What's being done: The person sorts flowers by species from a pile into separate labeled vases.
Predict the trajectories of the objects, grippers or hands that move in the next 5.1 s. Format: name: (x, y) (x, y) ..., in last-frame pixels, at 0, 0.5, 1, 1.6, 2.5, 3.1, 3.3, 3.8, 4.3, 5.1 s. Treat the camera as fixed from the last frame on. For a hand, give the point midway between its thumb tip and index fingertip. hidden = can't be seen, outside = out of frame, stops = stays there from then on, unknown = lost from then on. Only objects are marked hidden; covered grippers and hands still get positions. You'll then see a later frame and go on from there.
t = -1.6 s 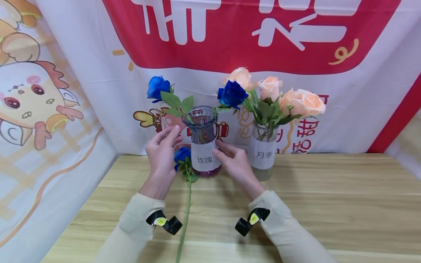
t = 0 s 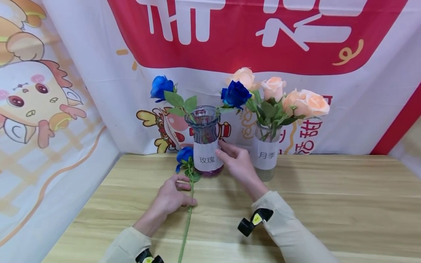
blue rose with long stem: (191, 202) (191, 198) (184, 182) (174, 154) (155, 122) (147, 113) (142, 112) (134, 110) (130, 106) (142, 97)
left hand: (191, 190) (189, 188) (180, 171) (170, 149) (152, 118) (145, 111) (143, 109) (139, 107) (142, 105) (159, 101)

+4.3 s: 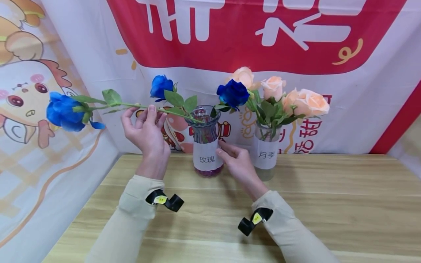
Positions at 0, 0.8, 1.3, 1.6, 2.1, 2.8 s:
blue rose with long stem: (130, 105) (142, 96) (151, 94) (150, 94) (158, 100) (174, 109)
left hand: (142, 105) (159, 101) (168, 106) (166, 105) (174, 109) (178, 115)

